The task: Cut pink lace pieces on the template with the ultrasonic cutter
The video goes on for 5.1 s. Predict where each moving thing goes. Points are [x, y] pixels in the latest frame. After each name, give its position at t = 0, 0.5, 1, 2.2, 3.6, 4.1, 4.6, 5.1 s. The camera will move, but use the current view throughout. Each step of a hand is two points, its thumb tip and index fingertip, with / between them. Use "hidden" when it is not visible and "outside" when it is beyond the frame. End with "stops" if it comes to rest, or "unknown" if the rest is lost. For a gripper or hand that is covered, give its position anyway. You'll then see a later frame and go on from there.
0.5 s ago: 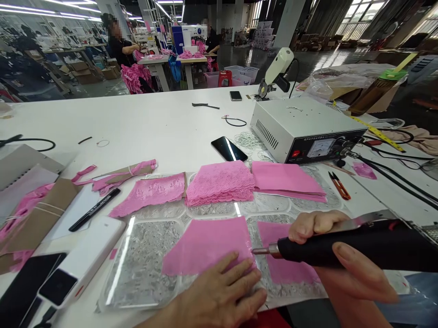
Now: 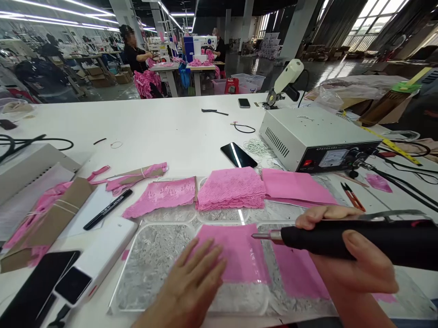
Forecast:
black handheld ultrasonic cutter: [356, 241] [322, 226] [310, 224] [239, 223] [203, 249] [192, 258] [325, 227] [432, 232]
left hand: [214, 276]/[229, 265] [189, 275]/[203, 259] [188, 276]/[203, 263] [174, 302]/[187, 283] [166, 312]/[182, 293] [167, 311]/[182, 292] [180, 296]/[197, 287] [287, 265]/[293, 259]
right hand: [346, 229]/[330, 220] [297, 214]/[290, 209] [289, 214]/[283, 207] [224, 218]/[223, 210] [193, 244]/[195, 234] [177, 253]/[181, 244] [314, 218]/[298, 210] [388, 219]/[380, 212]

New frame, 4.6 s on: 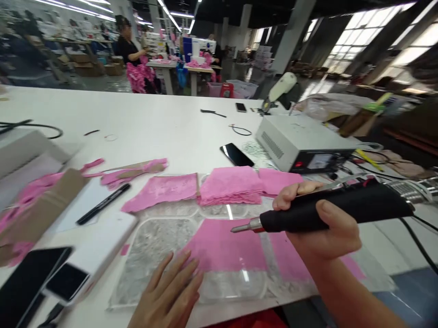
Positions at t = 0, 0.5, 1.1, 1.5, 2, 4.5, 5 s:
black handheld ultrasonic cutter: [332, 209] [406, 217] [377, 211] [375, 212] [377, 211] outside outside
left hand: [189, 286]/[205, 277] [288, 253]/[292, 248] [292, 257]/[290, 244] [289, 257]/[289, 244] [288, 256]/[289, 244] unknown
right hand: [323, 202]/[308, 197] [374, 208]/[367, 203] [355, 205]/[346, 199] [353, 205]/[344, 198] [351, 205]/[344, 201] outside outside

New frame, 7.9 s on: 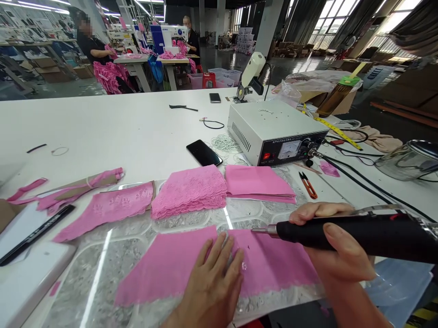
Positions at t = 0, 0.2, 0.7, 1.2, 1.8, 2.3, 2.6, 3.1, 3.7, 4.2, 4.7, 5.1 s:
black handheld ultrasonic cutter: [352, 234] [349, 241] [326, 250] [320, 246] [333, 268] [343, 265] [413, 261] [368, 257] [323, 254] stops
pink lace piece with lining: [274, 262] [274, 262] [274, 262] [274, 262] [274, 262] [274, 262] [274, 262] [280, 265] [199, 264] [186, 270] [188, 265] [184, 267]
left hand: [237, 270]/[245, 252] [242, 285]/[247, 271] [242, 311]/[248, 297] [243, 309]/[249, 296] [244, 314]/[248, 301] [244, 320]/[251, 308] [247, 251]/[256, 255] [322, 265]/[320, 265] [159, 258]/[168, 267] [126, 293]/[138, 298] [118, 302]/[134, 298] [110, 312]/[128, 304]
right hand: [325, 223]/[322, 217] [335, 229]/[328, 221] [310, 243]/[299, 229] [305, 241]/[296, 228] [327, 264]/[309, 249] [342, 255]/[328, 240] outside unknown

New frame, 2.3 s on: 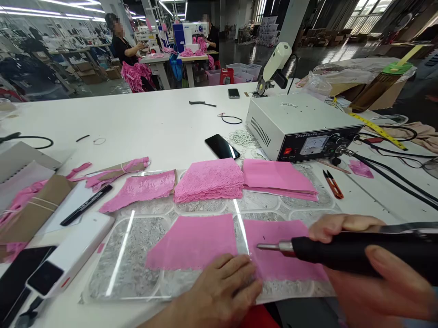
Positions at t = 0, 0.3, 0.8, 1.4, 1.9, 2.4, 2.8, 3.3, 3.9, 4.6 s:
black handheld ultrasonic cutter: [366, 254] outside [397, 256] [343, 248] stops
pink lace piece with lining: [195, 241] [195, 241] [195, 241] [195, 241] hidden hidden hidden [182, 251] [135, 166] hidden
pink lace piece with lining: [282, 255] [282, 255] [292, 257] [215, 242] [204, 247] [205, 244] [202, 245] [197, 242] [146, 163] [135, 195]
left hand: [256, 294]/[263, 286] [262, 236]/[270, 242] [341, 261]/[339, 262] [181, 232]/[189, 241] [153, 258]/[163, 263] [147, 264]/[159, 263] [141, 270]/[154, 267] [138, 266]/[152, 267] [101, 172]/[108, 179] [167, 203]/[169, 201]
right hand: [366, 243]/[351, 229] outside unknown

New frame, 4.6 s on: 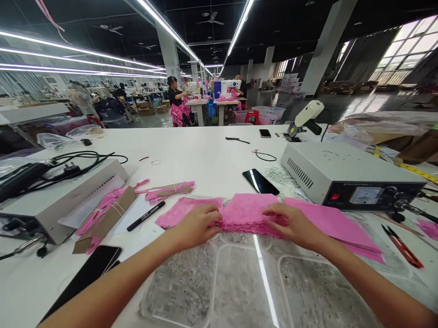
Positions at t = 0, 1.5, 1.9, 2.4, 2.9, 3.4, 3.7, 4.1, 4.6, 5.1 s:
sheer pink lace piece: [250, 208] [257, 252] [258, 277] stops
cardboard-wrapped pink fabric bundle: [107, 217] [107, 217] [107, 217] [107, 217] [107, 217] [107, 217] [107, 217] [107, 217] [114, 212] [114, 205]
left hand: [217, 226]/[218, 224] [219, 265]/[223, 275] [216, 299]/[221, 310] [235, 223]/[234, 216] [233, 214]/[233, 214] [234, 213]/[232, 206] [232, 214]/[231, 207] [155, 205]/[151, 199] [111, 219]/[105, 216] [109, 214]/[103, 210]
right hand: [266, 218]/[262, 215] [296, 262]/[279, 258] [320, 295]/[291, 284] [251, 218]/[246, 216] [255, 221]/[253, 219] [239, 218]/[236, 218] [240, 218]/[237, 219] [240, 215]/[239, 214] [218, 212]/[218, 215] [219, 212]/[219, 214]

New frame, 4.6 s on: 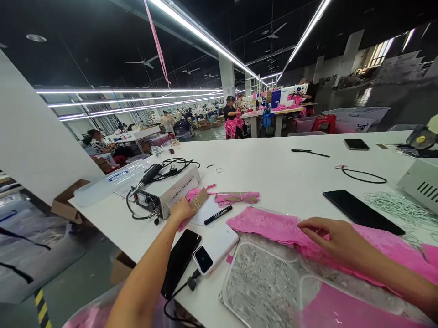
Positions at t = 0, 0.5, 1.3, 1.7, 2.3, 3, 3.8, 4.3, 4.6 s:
sheer pink lace piece: hidden hidden hidden [350, 236] [357, 238] [369, 236] outside outside outside
left hand: [192, 207]/[187, 204] [191, 203]/[187, 199] [304, 245]/[303, 241] [313, 243]/[310, 234] [315, 233]/[311, 231] [376, 245]/[352, 245] outside outside outside
right hand: [301, 228]/[297, 231] [302, 228]/[298, 231] [340, 253]/[330, 251] [340, 253]/[333, 254] [323, 239]/[316, 242] [364, 213]/[366, 218] unknown

